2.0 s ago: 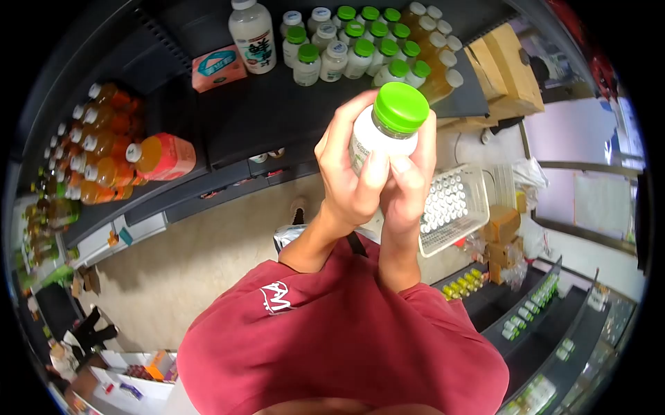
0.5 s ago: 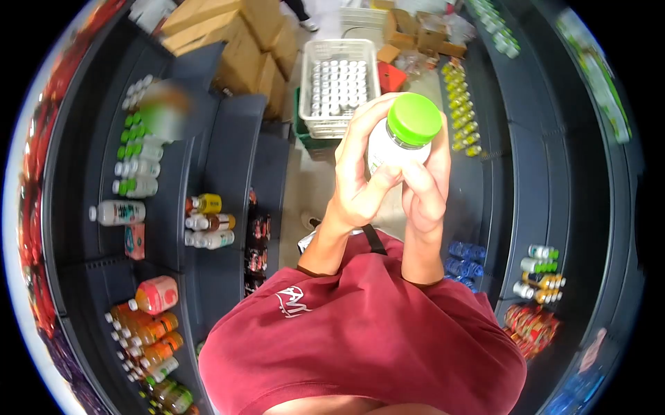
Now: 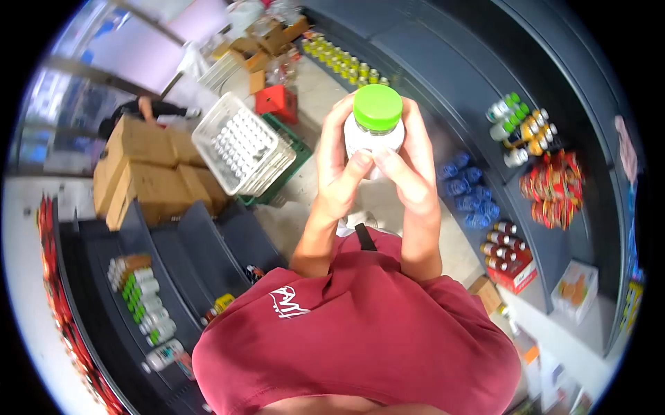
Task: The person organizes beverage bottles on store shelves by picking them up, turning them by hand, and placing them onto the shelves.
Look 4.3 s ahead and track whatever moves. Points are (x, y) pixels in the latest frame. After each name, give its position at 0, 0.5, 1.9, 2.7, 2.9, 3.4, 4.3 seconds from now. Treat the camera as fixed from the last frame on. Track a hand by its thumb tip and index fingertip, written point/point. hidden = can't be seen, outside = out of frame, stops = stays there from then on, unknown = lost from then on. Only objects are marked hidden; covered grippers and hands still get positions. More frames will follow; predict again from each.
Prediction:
white bottle with green cap: (375, 124) (464, 80) (479, 95) (490, 118) stops
left hand: (370, 155)/(355, 97) (464, 86)/(469, 45) (477, 89)/(480, 87) (492, 119)/(494, 110) (490, 116)/(489, 109) (483, 87)/(483, 89) outside
right hand: (378, 148)/(380, 98) (462, 79)/(477, 58) (475, 92)/(488, 92) (492, 117)/(504, 116) (489, 116)/(502, 118) (488, 84)/(488, 86) outside

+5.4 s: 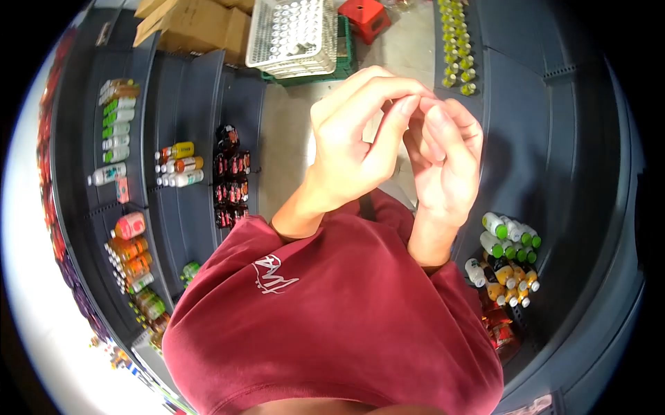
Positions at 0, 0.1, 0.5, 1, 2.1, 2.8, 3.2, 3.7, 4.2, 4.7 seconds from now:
left hand: (409, 96)/(418, 90) (380, 99)/(388, 96) (257, 157)/(258, 153) (169, 243)/(162, 239) (269, 243)/(273, 247) (144, 149)/(147, 150) (119, 166)/(118, 166) (121, 159)/(114, 164) (119, 163)/(114, 166) (121, 163)/(123, 160)
right hand: (434, 115)/(424, 104) (404, 121)/(399, 109) (275, 163)/(272, 154) (169, 242)/(164, 238) (327, 148)/(328, 149) (133, 140)/(134, 138) (118, 153)/(117, 152) stops

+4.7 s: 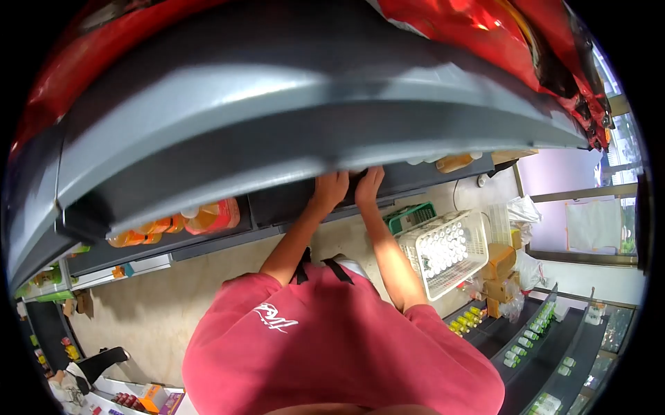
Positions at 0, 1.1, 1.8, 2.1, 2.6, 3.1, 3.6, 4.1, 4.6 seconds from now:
white bottle with green cap: hidden (462, 299) outside outside outside outside outside stops
left hand: (342, 159)/(343, 155) (472, 286)/(478, 290) outside outside outside outside outside stops
right hand: (374, 159)/(363, 152) (479, 313)/(469, 301) outside outside outside outside outside outside outside

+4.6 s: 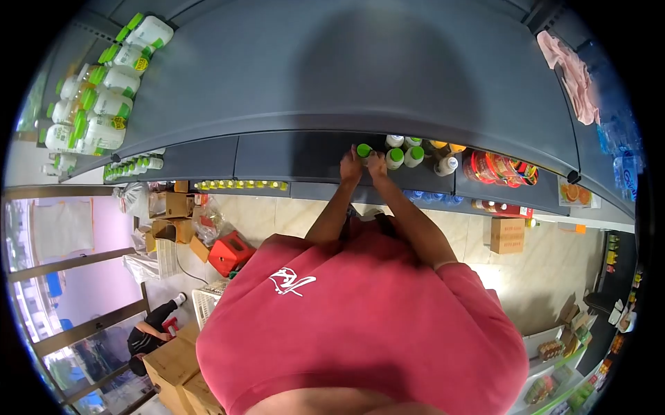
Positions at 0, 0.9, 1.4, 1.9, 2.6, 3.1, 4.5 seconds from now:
white bottle with green cap: (364, 154) (370, 131) hidden hidden (376, 111) stops
left hand: (353, 144)/(355, 154) (361, 117)/(364, 120) (363, 107)/(366, 108) (351, 122)/(361, 119) (327, 246)/(326, 248) (328, 279)/(331, 278) (330, 411)/(331, 408)
right hand: (370, 150)/(372, 150) (381, 116)/(374, 116) (383, 106)/(377, 103) (373, 118)/(372, 116) (403, 230)/(405, 232) (383, 235)/(386, 234) (296, 394)/(295, 393)

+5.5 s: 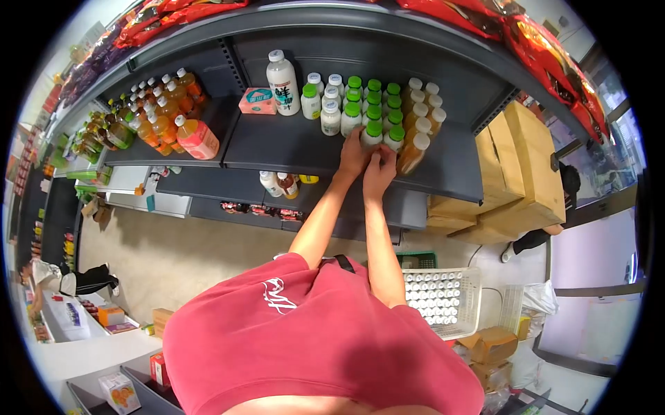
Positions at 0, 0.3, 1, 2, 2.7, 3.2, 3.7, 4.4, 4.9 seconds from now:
white bottle with green cap: (371, 136) (367, 141) (315, 128) (272, 295) outside outside outside outside outside
left hand: (378, 147)/(363, 128) (363, 147)/(357, 127) (265, 104)/(268, 78) (212, 312)/(271, 296) outside outside outside outside outside
right hand: (378, 153)/(381, 147) (374, 140)/(379, 134) (308, 110)/(294, 98) (243, 333)/(269, 299) outside outside outside outside outside

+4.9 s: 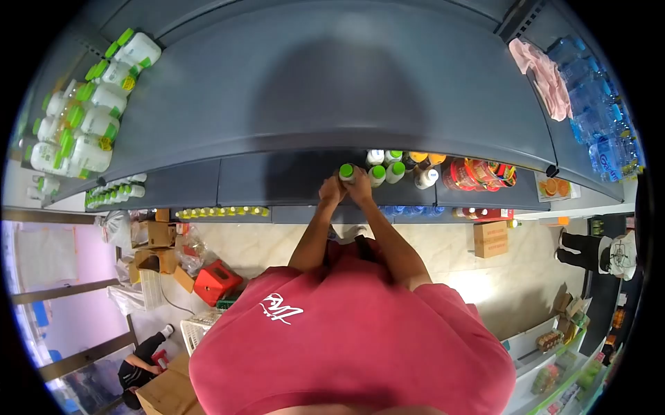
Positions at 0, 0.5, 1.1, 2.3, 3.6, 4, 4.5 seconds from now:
white bottle with green cap: (346, 173) (350, 158) (356, 146) (354, 145) hidden hidden hidden
left hand: (347, 183)/(339, 173) (350, 166)/(343, 158) (355, 151)/(356, 145) (335, 226)/(336, 225) (373, 363)/(372, 361) (371, 377)/(372, 374) outside
right hand: (342, 179)/(350, 164) (343, 166)/(362, 154) (346, 149)/(353, 143) (340, 185)/(336, 191) (306, 348)/(308, 346) (312, 367)/(315, 366) outside

